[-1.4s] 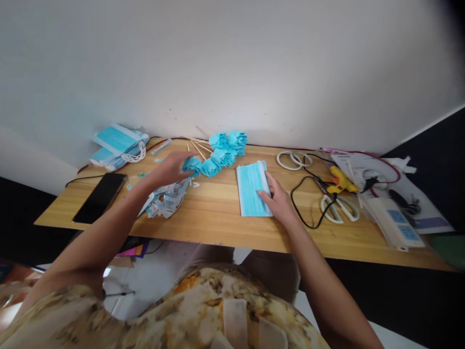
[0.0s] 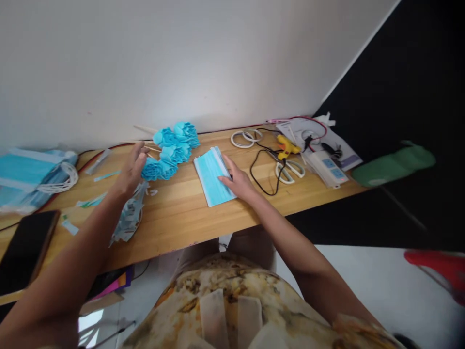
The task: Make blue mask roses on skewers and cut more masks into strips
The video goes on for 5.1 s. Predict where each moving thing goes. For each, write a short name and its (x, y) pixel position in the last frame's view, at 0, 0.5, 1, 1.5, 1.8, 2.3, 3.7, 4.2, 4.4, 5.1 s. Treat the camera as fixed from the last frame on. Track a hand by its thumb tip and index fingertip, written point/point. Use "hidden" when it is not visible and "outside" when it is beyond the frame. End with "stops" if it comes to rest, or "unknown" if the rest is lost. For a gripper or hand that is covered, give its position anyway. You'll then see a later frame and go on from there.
stack of trimmed blue masks: (214, 176) (214, 151) (212, 167) (207, 179) (203, 182) (200, 193) (196, 204) stops
blue face mask: hidden hidden hidden hidden hidden hidden (199, 176) (187, 172) (177, 164) (172, 164)
white-handled scissors: (287, 169) (287, 169) (287, 169) (287, 169) (287, 169) (287, 169) (287, 169) (287, 169) (287, 169) (318, 159)
left hand: (145, 154)/(144, 142) (142, 159)/(134, 134) (202, 165)/(200, 156) (202, 181)/(195, 161) (197, 183)/(191, 163) (190, 187)/(185, 165) (204, 184)/(200, 169) (197, 177)/(192, 171) (189, 172)/(184, 165) (184, 171)/(180, 164)
right hand: (221, 178)/(221, 155) (216, 158)/(220, 131) (211, 167)/(212, 158) (215, 171)/(219, 174) (213, 177)/(218, 179) (204, 180)/(212, 182) (207, 167)/(211, 170) (276, 158)/(274, 158) (293, 167)/(293, 164) (325, 167)/(321, 153)

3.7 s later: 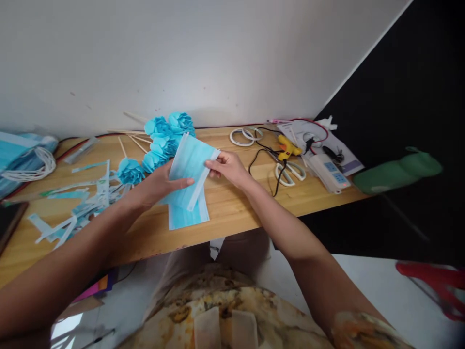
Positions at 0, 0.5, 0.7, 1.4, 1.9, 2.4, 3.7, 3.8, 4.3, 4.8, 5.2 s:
blue face mask: (192, 172) (178, 166) (167, 156) (162, 156) (163, 156) (162, 158) (170, 161) (165, 159) (185, 170) stops
white-handled scissors: (288, 171) (288, 171) (288, 171) (320, 161) (270, 165) (295, 159) (218, 148) (215, 151) (217, 154) stops
left hand: (196, 179)/(193, 165) (189, 172)/(184, 166) (180, 165)/(175, 159) (175, 165)/(171, 157) (180, 169)/(172, 160) (182, 168)/(173, 159) (179, 163)/(175, 166) (175, 159)/(170, 162) (192, 175)/(187, 178) (195, 180)/(189, 182) (195, 181)/(191, 181)
right hand: (201, 161)/(206, 166) (276, 158)/(274, 158) (293, 169)/(293, 166) (327, 169)/(323, 155) (264, 160)/(262, 161) (296, 149)/(290, 155) (207, 150)/(209, 145) (206, 156)/(208, 149) (198, 163)/(206, 151) stops

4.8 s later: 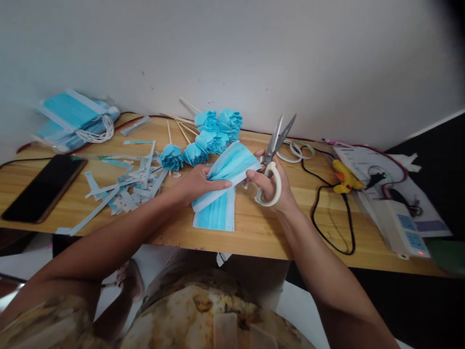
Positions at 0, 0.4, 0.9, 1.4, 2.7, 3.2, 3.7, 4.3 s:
blue face mask: (227, 174) (228, 173) (212, 154) (216, 163) (216, 162) (214, 165) (209, 152) (216, 159)
white-handled scissors: (270, 169) (269, 169) (266, 168) (255, 176) (257, 177) (256, 181) (269, 177) (286, 180)
left hand: (235, 187)/(225, 186) (234, 188)/(226, 184) (224, 165)/(214, 164) (227, 174)/(220, 168) (227, 175)/(217, 171) (226, 175)/(217, 172) (221, 164)/(211, 163) (225, 165)/(219, 164)
right hand: (245, 171)/(250, 156) (245, 171)/(252, 157) (251, 166)/(248, 158) (239, 183)/(235, 169) (240, 186)/(233, 172) (243, 193)/(232, 172) (256, 186)/(251, 164) (234, 159)/(232, 164)

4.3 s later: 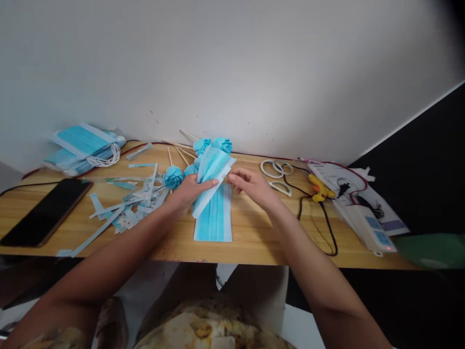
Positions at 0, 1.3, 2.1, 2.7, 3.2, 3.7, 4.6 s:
blue face mask: (213, 176) (216, 182) (220, 204) (222, 206) (221, 201) (217, 201) (226, 188)
left hand: (221, 180)/(215, 180) (228, 189)/(224, 191) (216, 179)/(217, 180) (217, 178)/(214, 182) (205, 165)/(204, 166) (187, 149)/(183, 156) (145, 144)/(144, 145)
right hand: (228, 175)/(226, 180) (223, 179)/(228, 187) (220, 187)/(218, 189) (218, 187)/(217, 190) (220, 186)/(219, 190) (222, 185)/(220, 189) (233, 173)/(232, 176)

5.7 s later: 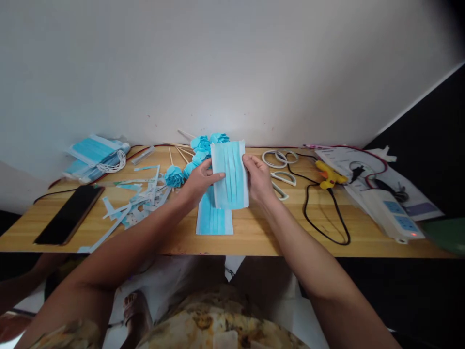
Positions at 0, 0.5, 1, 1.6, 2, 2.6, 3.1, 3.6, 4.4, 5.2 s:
blue face mask: (230, 174) (248, 197) stops
blue face mask: hidden hidden hidden (208, 210) (192, 201) (219, 171) (221, 179) (216, 179) (206, 169) (208, 168)
white-handled scissors: (280, 182) (280, 182) (280, 182) (280, 182) (280, 182) (280, 182) (280, 182) (280, 182) (272, 180) (250, 178)
left hand: (229, 173)/(225, 160) (226, 184)/(228, 171) (233, 233)/(241, 220) (194, 197)/(197, 185) (191, 188)/(189, 169) (221, 177)/(217, 174) (227, 187)/(221, 177) (224, 188)/(214, 186) (217, 177)/(208, 174) (215, 176)/(208, 178)
right hand: (242, 155)/(242, 165) (255, 171)/(251, 171) (237, 193)/(235, 183) (215, 189)/(219, 186) (208, 180)/(222, 188) (270, 169)/(267, 167) (229, 171)/(234, 177) (256, 169)/(256, 180) (273, 181)/(274, 168) (242, 188)/(235, 174)

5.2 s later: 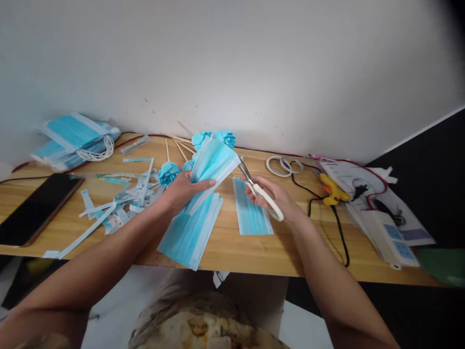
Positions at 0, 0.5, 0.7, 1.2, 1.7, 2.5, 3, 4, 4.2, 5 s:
blue face mask: (211, 172) (216, 178) (216, 179) (216, 178) (215, 178) (206, 168) (212, 175) (231, 202) (228, 206) (225, 211)
white-handled scissors: (259, 191) (255, 194) (254, 195) (254, 195) (254, 194) (274, 187) (283, 197) stops
left hand: (219, 182)/(210, 182) (224, 189)/(215, 187) (224, 189)/(214, 189) (224, 189)/(214, 188) (224, 189)/(214, 187) (217, 177)/(205, 178) (224, 186)/(215, 182) (203, 173)/(206, 170) (212, 176)/(217, 174) (208, 175)/(208, 180)
right hand: (248, 200)/(240, 180) (244, 207)/(235, 186) (243, 207)/(236, 186) (243, 204)/(236, 188) (243, 203)/(236, 189) (273, 191)/(270, 179) (224, 175)/(229, 184) (232, 180)/(230, 182) (224, 185)/(221, 189) (229, 198)/(229, 206)

